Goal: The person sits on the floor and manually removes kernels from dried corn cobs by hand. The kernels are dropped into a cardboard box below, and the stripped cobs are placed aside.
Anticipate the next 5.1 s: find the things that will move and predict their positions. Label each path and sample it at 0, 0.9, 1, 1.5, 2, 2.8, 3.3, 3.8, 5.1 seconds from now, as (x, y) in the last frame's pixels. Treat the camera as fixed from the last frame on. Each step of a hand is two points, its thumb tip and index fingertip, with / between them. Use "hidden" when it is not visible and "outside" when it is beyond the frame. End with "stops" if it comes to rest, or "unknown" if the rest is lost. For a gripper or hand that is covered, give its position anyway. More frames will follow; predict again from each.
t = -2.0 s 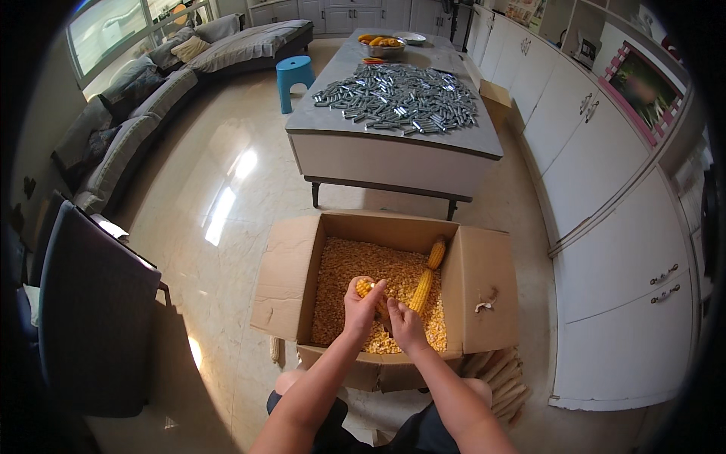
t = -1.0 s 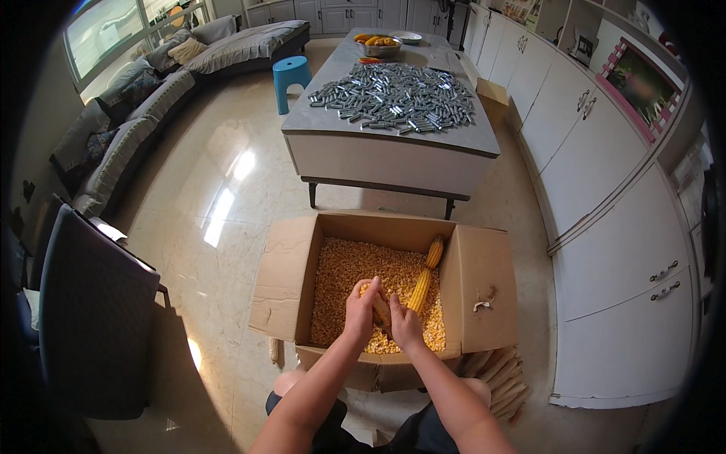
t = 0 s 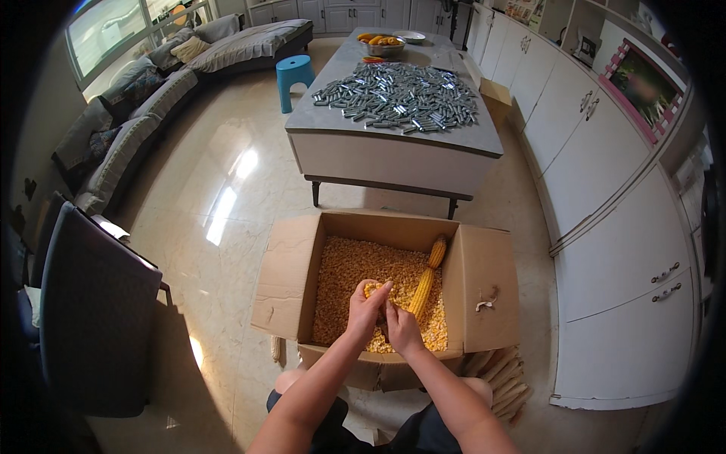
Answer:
dried corn cob: (381, 306) (384, 306) (385, 306) (379, 304) (383, 305) (389, 297) (392, 295) (387, 298) (394, 305)
left hand: (386, 286)/(383, 287) (376, 282)/(382, 287) (377, 283)/(383, 288) (378, 282)/(374, 284) (360, 277)/(373, 282) (372, 276)/(378, 275) (378, 278)/(380, 278) (373, 277)/(375, 281) (391, 290)/(386, 283)
right hand: (388, 303)/(384, 310) (395, 297)/(392, 316) (396, 297)/(394, 316) (394, 298)/(387, 314) (404, 292)/(392, 306) (415, 286)/(405, 287) (412, 290)/(407, 297) (396, 299)/(397, 303) (405, 292)/(401, 315)

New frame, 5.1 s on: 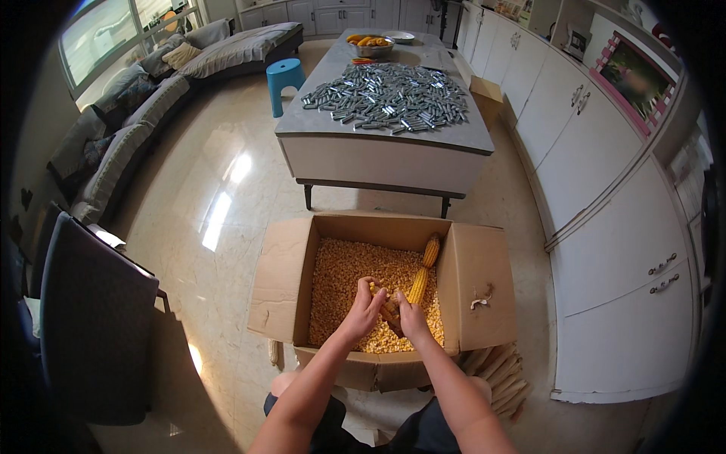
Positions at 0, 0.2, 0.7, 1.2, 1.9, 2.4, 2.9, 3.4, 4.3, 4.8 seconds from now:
left hand: (383, 291)/(378, 284) (387, 295)/(377, 286) (375, 282)/(367, 284) (386, 294)/(376, 286) (374, 283)/(368, 283) (378, 286)/(375, 284) (380, 284)/(370, 288) (368, 279)/(371, 287) stops
right hand: (398, 292)/(395, 315) (401, 290)/(397, 318) (377, 307)/(383, 316) (396, 292)/(393, 310) (397, 291)/(389, 295) (385, 301)/(389, 301) (391, 293)/(386, 306) (385, 300)/(388, 308) (381, 302)/(385, 311) (381, 303)/(386, 317)

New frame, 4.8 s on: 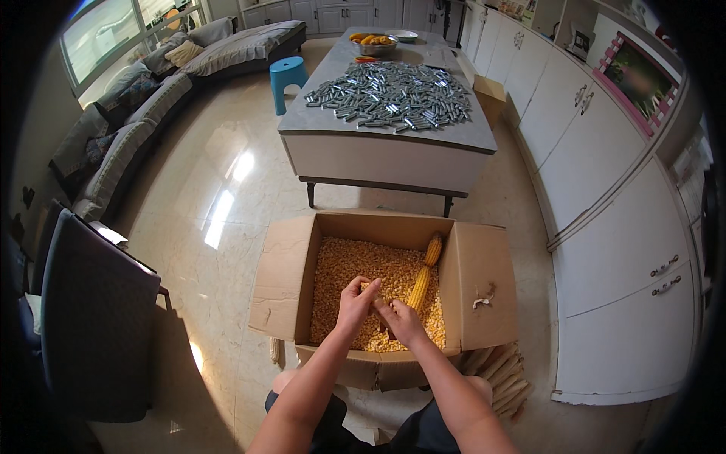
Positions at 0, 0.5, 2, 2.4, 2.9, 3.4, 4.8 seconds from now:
dried corn cob: (379, 302) (384, 304) (385, 296) (377, 297) (380, 290) (380, 283) (387, 281)
left hand: (374, 279)/(376, 288) (386, 286)/(381, 287) (380, 279)/(381, 275) (371, 277)/(371, 278) (364, 280)/(371, 273) (364, 276)/(363, 285) (366, 272)/(374, 272)
right hand: (383, 301)/(388, 315) (398, 292)/(393, 308) (402, 296)/(407, 274) (387, 304)/(407, 273) (397, 296)/(416, 269) (392, 297)/(397, 283) (414, 283)/(402, 292)

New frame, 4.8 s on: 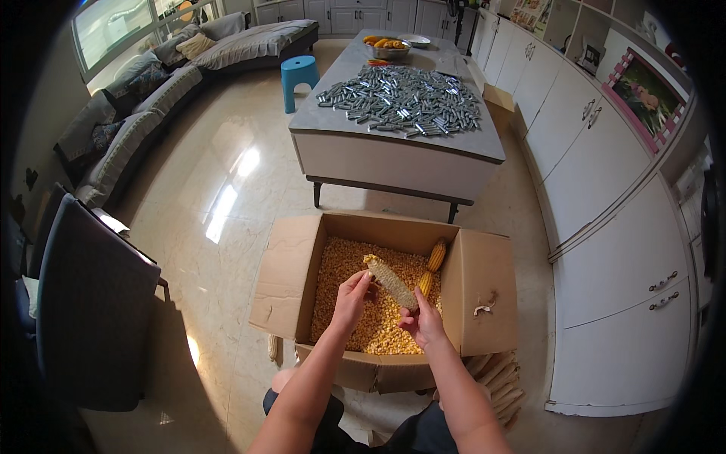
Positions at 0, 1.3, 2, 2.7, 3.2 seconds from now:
dried corn cob: (391, 284) (479, 298) (529, 382) (504, 398) hidden
left hand: (371, 274)/(379, 275) (327, 334)/(311, 310) (335, 362)/(329, 342) (352, 360)/(354, 351) (305, 374)/(316, 355)
right hand: (418, 287)/(405, 296) (488, 308)/(481, 309) (533, 389)/(526, 390) (498, 401)/(500, 397) (414, 376)/(407, 374)

